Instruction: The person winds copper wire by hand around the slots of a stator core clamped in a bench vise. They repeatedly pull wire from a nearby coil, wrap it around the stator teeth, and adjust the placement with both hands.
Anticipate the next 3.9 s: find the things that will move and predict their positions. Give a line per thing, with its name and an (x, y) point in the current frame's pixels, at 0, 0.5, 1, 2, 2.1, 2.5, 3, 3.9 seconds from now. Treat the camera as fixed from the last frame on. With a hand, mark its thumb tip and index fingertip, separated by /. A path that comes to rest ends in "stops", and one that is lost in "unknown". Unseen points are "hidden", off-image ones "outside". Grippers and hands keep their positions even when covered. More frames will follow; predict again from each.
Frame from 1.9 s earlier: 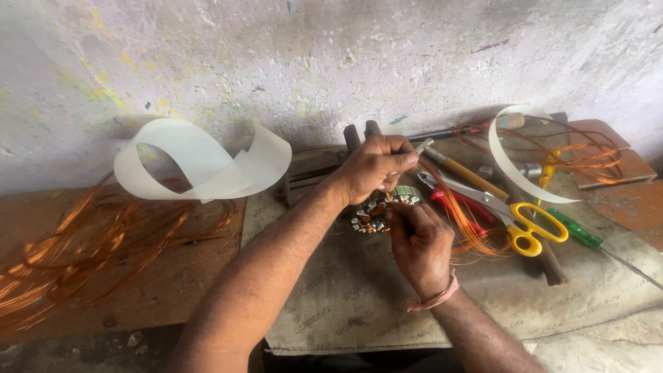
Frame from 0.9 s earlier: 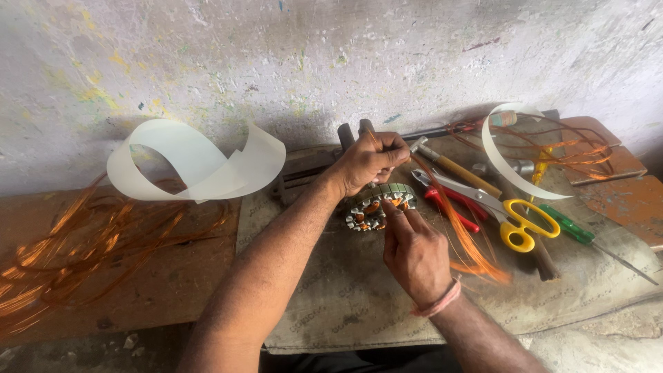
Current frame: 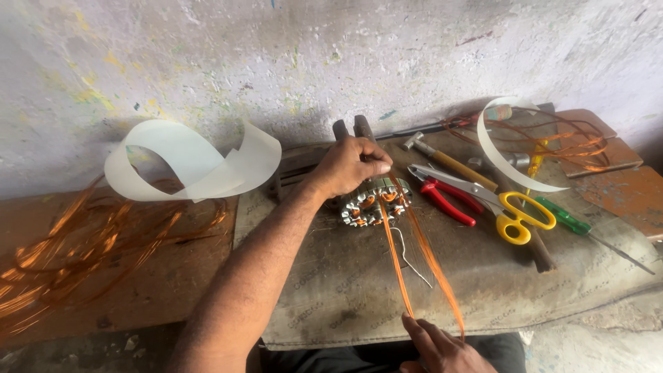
looped bundle of copper winding wire: (430, 264) (408, 280) (401, 275) (394, 278) (394, 279) (414, 279) (421, 285) (426, 271)
left hand: (389, 168)/(388, 164) (390, 169)/(390, 168) (391, 171)/(393, 169) (386, 174)/(387, 172) (388, 172)/(388, 172) (387, 172)/(387, 172) (389, 175)/(388, 174) (336, 134)/(332, 110)
right hand: (404, 365)/(405, 311) (402, 200)/(408, 199) (394, 200)/(393, 205) (402, 238)/(402, 227) (419, 262)/(413, 265) (493, 321)/(481, 323) (508, 331)/(494, 342) (468, 333)/(462, 345)

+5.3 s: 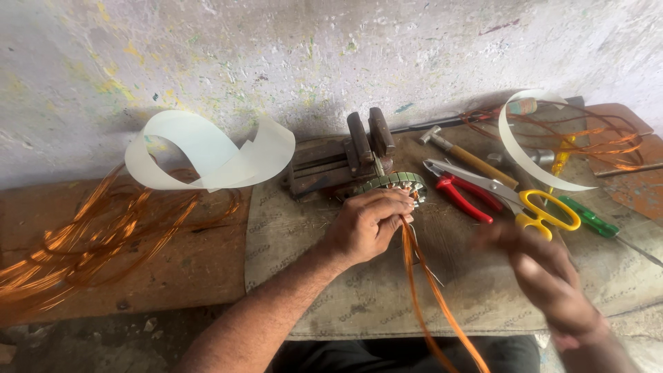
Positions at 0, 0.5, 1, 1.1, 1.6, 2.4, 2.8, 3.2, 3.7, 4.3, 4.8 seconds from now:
looped bundle of copper winding wire: (431, 285) (428, 286) (399, 286) (350, 275) (319, 269) (287, 254) (287, 254) (303, 245) (397, 256) (432, 260) (419, 254)
left hand: (404, 216)/(406, 213) (403, 211)/(407, 204) (391, 185)/(392, 183) (394, 183)/(392, 177) (391, 189)/(387, 182) (385, 172)/(386, 169) (387, 175)/(387, 171) (388, 169)/(381, 167) (391, 166)/(384, 164) (397, 168)/(401, 167) (396, 170)/(403, 170)
right hand: (520, 266)/(486, 235) (391, 208)/(410, 181) (398, 201)/(402, 191) (400, 202)/(399, 193) (394, 203)/(395, 192) (392, 204)/(397, 190) (391, 205)/(393, 188) (392, 205)/(392, 189) (382, 370)/(374, 345) (465, 365)/(453, 332) (429, 359)/(429, 306)

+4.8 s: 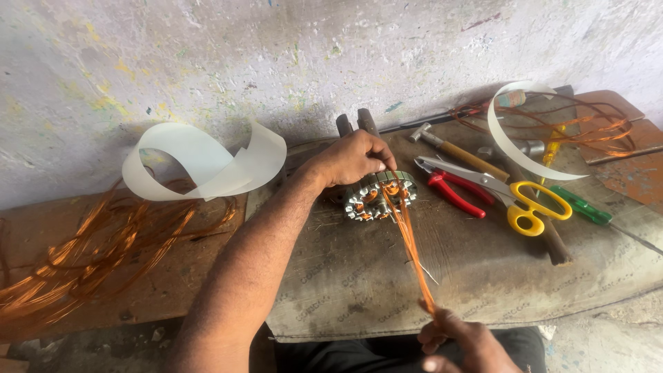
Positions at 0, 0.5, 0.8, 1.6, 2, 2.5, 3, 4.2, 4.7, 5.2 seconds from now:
looped bundle of copper winding wire: (412, 251) (409, 250) (408, 251) (418, 258) (422, 260) stops
left hand: (385, 169)/(392, 169) (386, 169)/(394, 169) (383, 168)/(391, 167) (390, 184)/(383, 167) (390, 187)/(383, 171) (394, 196)/(372, 162) (400, 202)/(385, 186) (392, 197)/(389, 191) (395, 190)/(384, 169) (393, 186)/(382, 169)
right hand: (426, 356)/(425, 303) (419, 351)/(425, 297) (410, 349)/(408, 296) (448, 345)/(432, 320) (475, 327)/(460, 326) (473, 332)/(458, 324) (470, 333)/(454, 327) (463, 343)/(446, 327) (473, 337)/(453, 329) (483, 338)/(469, 329)

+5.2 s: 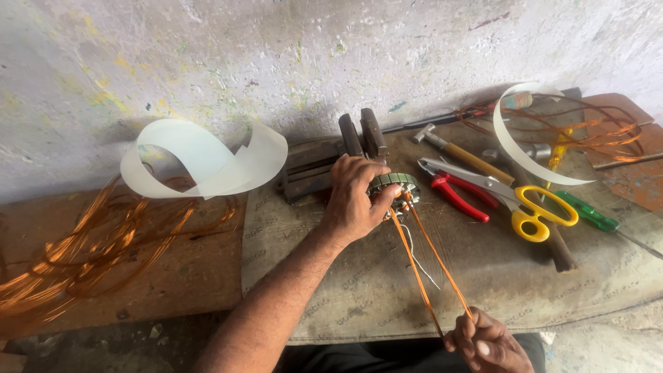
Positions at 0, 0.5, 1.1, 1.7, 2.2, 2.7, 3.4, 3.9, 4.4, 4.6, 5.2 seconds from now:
looped bundle of copper winding wire: (425, 267) (418, 276) (380, 292) (293, 234) (294, 226) (290, 226) (312, 237) (426, 248) (423, 255) (418, 253) (411, 246)
left hand: (397, 189)/(386, 171) (405, 218)/(407, 221) (393, 207)/(397, 209) (385, 187)/(387, 184) (384, 173)/(381, 171) (383, 186)/(385, 178) (384, 169)/(375, 168) (384, 160)/(383, 164) (395, 172)/(400, 173) (392, 173)/(401, 172) (388, 171)/(395, 170)
right hand: (485, 345)/(470, 335) (479, 367)/(446, 341) (389, 213)/(399, 190) (385, 204)/(387, 194) (384, 205)/(384, 192) (384, 208)/(385, 193) (376, 228)/(379, 210) (457, 336)/(436, 313) (431, 350)/(423, 314) (416, 352)/(415, 303) (419, 326)/(428, 275)

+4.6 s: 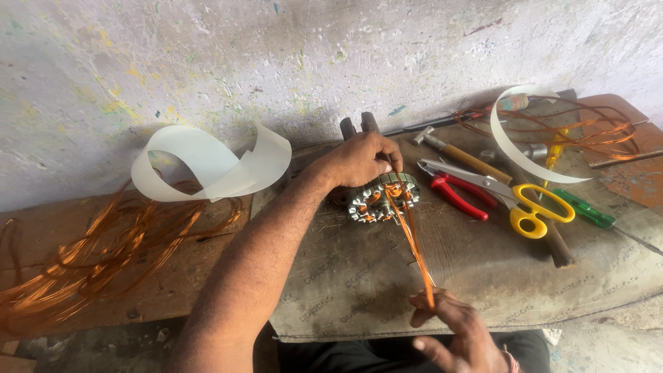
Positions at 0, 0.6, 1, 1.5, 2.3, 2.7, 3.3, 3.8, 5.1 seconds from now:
looped bundle of copper winding wire: (415, 249) (409, 242) (411, 241) (405, 244) (425, 254) (425, 255) (423, 270) (381, 270) (305, 217)
left hand: (389, 171)/(398, 171) (385, 170)/(392, 169) (386, 170)/(397, 170) (388, 159)/(393, 149) (398, 188)/(382, 177) (398, 189)/(381, 177) (419, 233)/(415, 218) (396, 215)/(398, 217) (385, 188)/(384, 182)
right hand: (415, 345)/(414, 297) (417, 319)/(426, 270) (426, 293)/(423, 267) (412, 319)/(414, 312) (487, 325)/(466, 307) (483, 327)/(469, 312) (449, 363)/(436, 314) (443, 267)/(427, 231) (383, 213)/(385, 190)

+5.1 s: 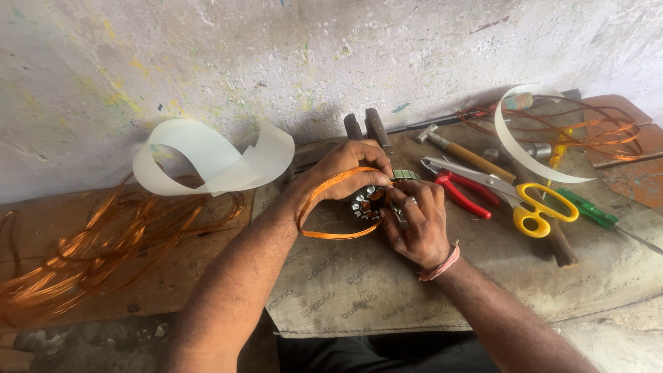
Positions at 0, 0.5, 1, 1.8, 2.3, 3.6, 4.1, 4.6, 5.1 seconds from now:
looped bundle of copper winding wire: (307, 212) (304, 206) (310, 207) (429, 227) (412, 229) (418, 241) (420, 240) (413, 254) (404, 260)
left hand: (388, 184)/(386, 178) (385, 172)/(382, 170) (379, 167)/(373, 165) (394, 162)/(395, 159) (386, 163)/(399, 169) (405, 185)/(386, 176) (405, 185)/(389, 165) (412, 220)/(408, 217) (397, 213)/(400, 216)
right hand: (385, 209)/(388, 186) (384, 210)/(387, 185) (372, 237)/(375, 211) (476, 283)/(449, 264) (417, 297)/(417, 262) (455, 288)/(436, 268) (463, 302)/(442, 264) (435, 321)/(429, 270) (430, 216)/(421, 195)

